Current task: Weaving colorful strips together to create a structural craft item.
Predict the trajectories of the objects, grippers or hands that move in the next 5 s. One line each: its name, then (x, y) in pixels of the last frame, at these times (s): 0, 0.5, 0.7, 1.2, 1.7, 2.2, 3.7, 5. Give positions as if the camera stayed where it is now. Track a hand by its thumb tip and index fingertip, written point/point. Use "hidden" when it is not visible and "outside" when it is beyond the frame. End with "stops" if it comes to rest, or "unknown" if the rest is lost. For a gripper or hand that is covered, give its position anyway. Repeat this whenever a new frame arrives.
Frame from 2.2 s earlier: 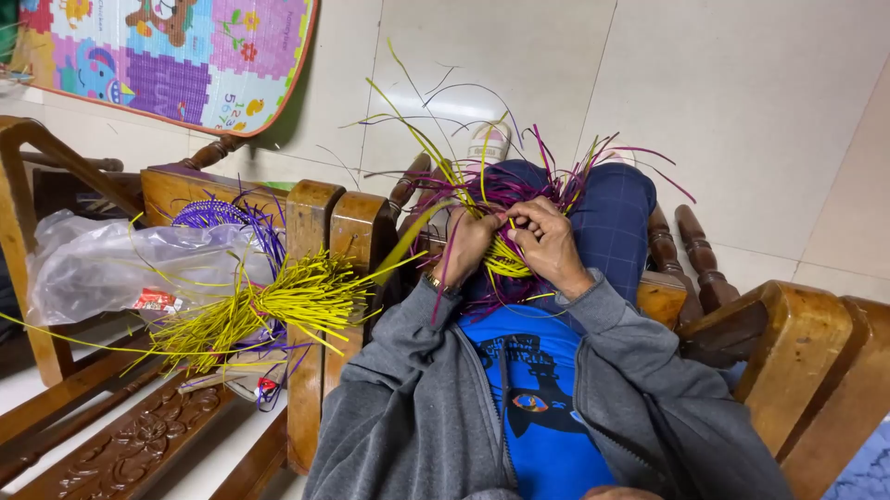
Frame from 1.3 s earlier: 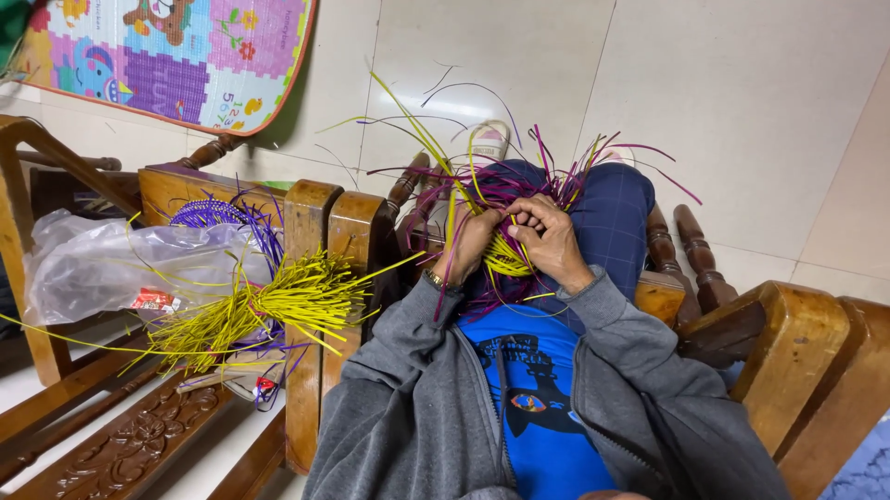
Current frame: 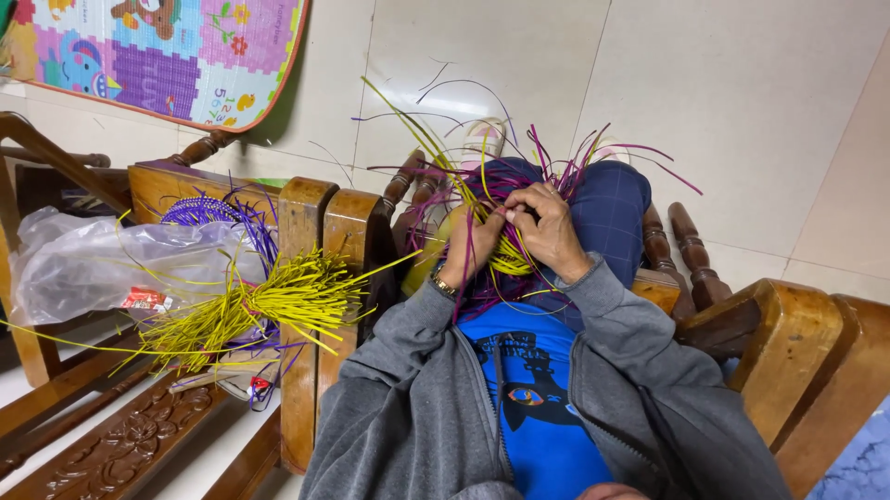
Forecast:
right hand: (507, 210)/(505, 206) (505, 204)/(505, 204) (506, 207)/(511, 210) (515, 201)/(506, 198) (509, 203)/(509, 203) (514, 211)/(510, 208) (531, 237)/(536, 242) (511, 228)/(513, 204)

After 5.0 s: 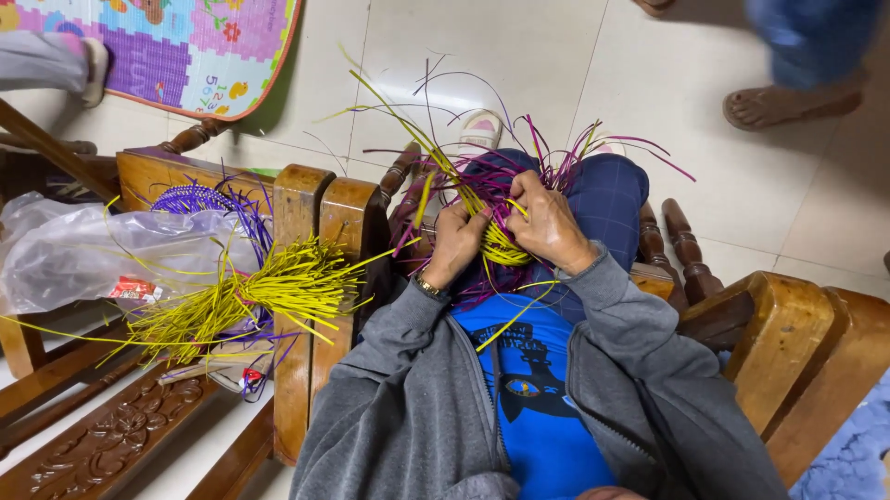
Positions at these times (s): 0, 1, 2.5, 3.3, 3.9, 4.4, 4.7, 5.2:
left hand: (488, 209)/(491, 218) (489, 207)/(493, 218) (494, 210)/(492, 213) (492, 207)/(494, 209) (490, 192)/(488, 205) (476, 218)/(477, 229) stops
right hand: (513, 219)/(515, 195) (520, 219)/(513, 190) (510, 210)/(504, 211) (508, 214)/(505, 224) (490, 222)/(497, 217) (500, 219)/(466, 209) (494, 224)/(470, 193) (491, 224)/(473, 197)

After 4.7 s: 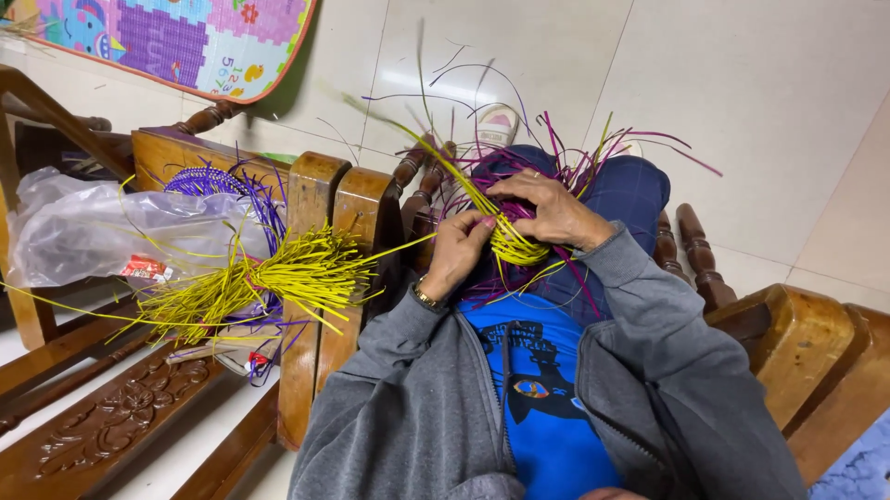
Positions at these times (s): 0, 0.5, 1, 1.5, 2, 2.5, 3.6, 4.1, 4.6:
left hand: (492, 219)/(496, 221) (493, 218)/(496, 221) (485, 226)/(488, 229) (467, 230)/(468, 233) (479, 224)/(483, 229) (477, 226)/(487, 227) (490, 215)/(495, 219) (485, 211)/(489, 206) (491, 217)/(494, 216)
right hand: (510, 221)/(488, 187) (506, 220)/(491, 192) (487, 223)/(484, 222) (491, 228)/(482, 227) (492, 233)/(483, 212) (488, 228)/(479, 227) (500, 203)/(488, 213) (499, 201)/(487, 200) (498, 190)/(483, 195)

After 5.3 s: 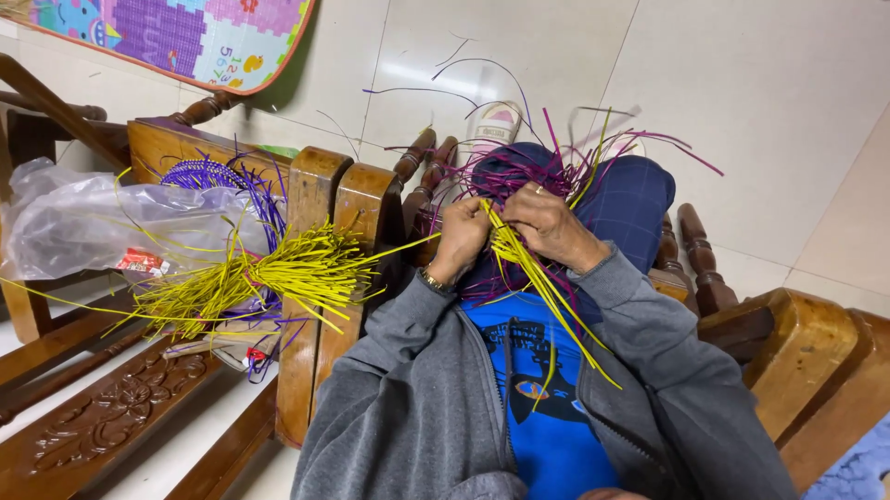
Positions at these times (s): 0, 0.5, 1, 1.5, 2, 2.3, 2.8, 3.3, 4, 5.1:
left hand: (482, 214)/(496, 210) (510, 204)/(507, 205) (511, 200)/(511, 202) (495, 180)/(495, 185) (463, 159)/(466, 173) (464, 219)/(435, 196) (501, 190)/(502, 199) (492, 204)/(496, 208) (488, 211)/(496, 218) (485, 228)/(491, 228)
right hand: (508, 215)/(496, 218) (496, 244)/(510, 235) (496, 246)/(517, 244) (500, 247)/(510, 240) (498, 261)/(515, 245) (505, 263)/(520, 242) (498, 255)/(515, 245) (499, 256)/(518, 246) (502, 249)/(518, 237) (494, 222)/(478, 212)

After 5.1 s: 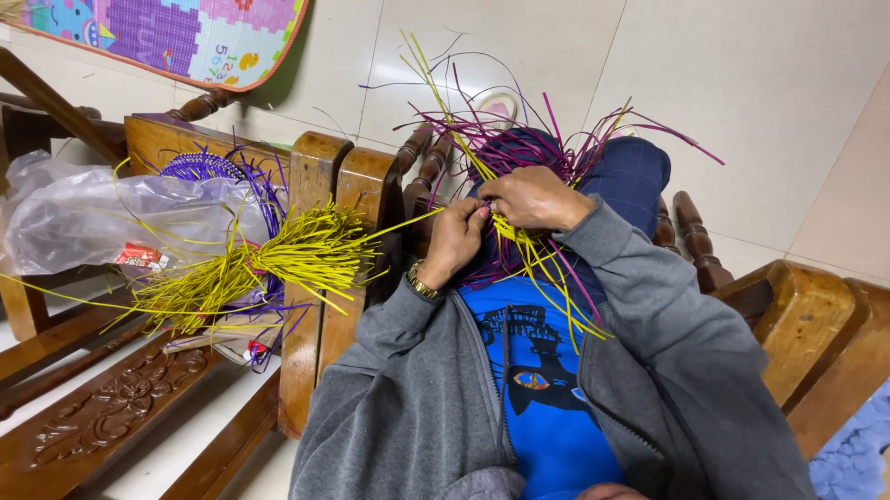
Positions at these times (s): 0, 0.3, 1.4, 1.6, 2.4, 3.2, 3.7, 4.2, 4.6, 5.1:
purple and yellow woven craft piece: (515, 201) (515, 205) (504, 205) (507, 208) (514, 210) (504, 219) (501, 201) stops
single long yellow strip: (398, 226) (398, 226) (398, 226) (398, 226) (398, 226) (398, 226) (386, 225) (440, 269) (571, 353) (585, 388)
left hand: (485, 209)/(491, 209) (484, 213)/(491, 217) (470, 202)/(462, 200) (486, 214)/(475, 199) (495, 219)/(492, 212) (499, 264)/(497, 251) (454, 263)/(454, 254) (503, 326)/(509, 331) (514, 428)/(526, 429) (575, 474)/(576, 481)
right hand: (494, 201)/(478, 192) (493, 201)/(487, 205) (499, 276)/(515, 247) (498, 277)/(511, 247) (585, 207)/(577, 206) (486, 244)/(494, 241) (392, 274)/(392, 268) (480, 383)/(472, 360) (592, 432)/(600, 430) (583, 493)/(571, 496)

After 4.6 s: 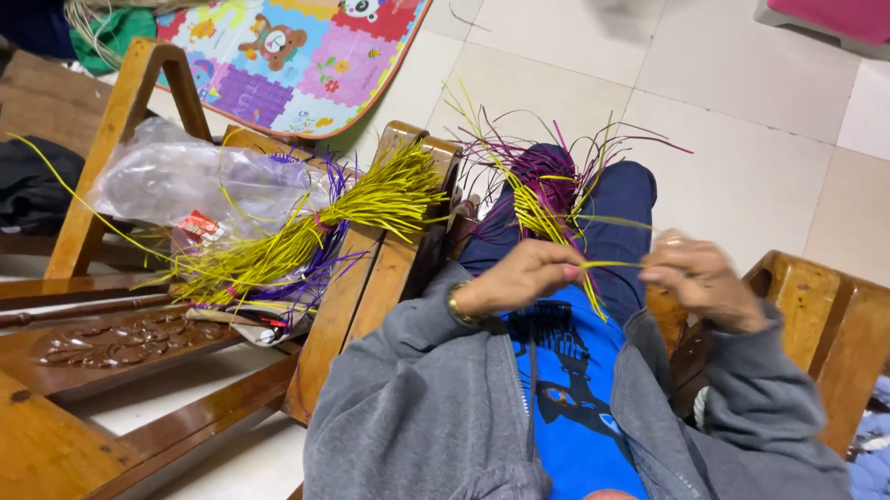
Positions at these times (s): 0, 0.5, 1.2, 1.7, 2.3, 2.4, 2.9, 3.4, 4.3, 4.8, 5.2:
single long yellow strip: (612, 264) (628, 269) (685, 232) (635, 243) (614, 238) (633, 226) (637, 189) (607, 235) outside (627, 200) (582, 177)
left hand: (578, 271)/(586, 280) (637, 281)/(636, 297) (568, 295)/(568, 307) (570, 274)/(584, 281) (585, 286)/(600, 292) (558, 285)/(571, 289) (550, 242)/(550, 245) (578, 280)/(587, 288) (644, 207)/(650, 204) (566, 162)/(578, 169) (584, 195)/(594, 191)
right hand: (644, 271)/(649, 281) (647, 279)/(640, 269) (826, 205)/(802, 198) (691, 220)/(679, 223) (663, 223)/(655, 216) (696, 212)/(690, 206) (693, 200)/(696, 192) (669, 226)/(659, 229) (660, 212)/(653, 216) (678, 203)/(675, 202) (603, 191)/(597, 183)

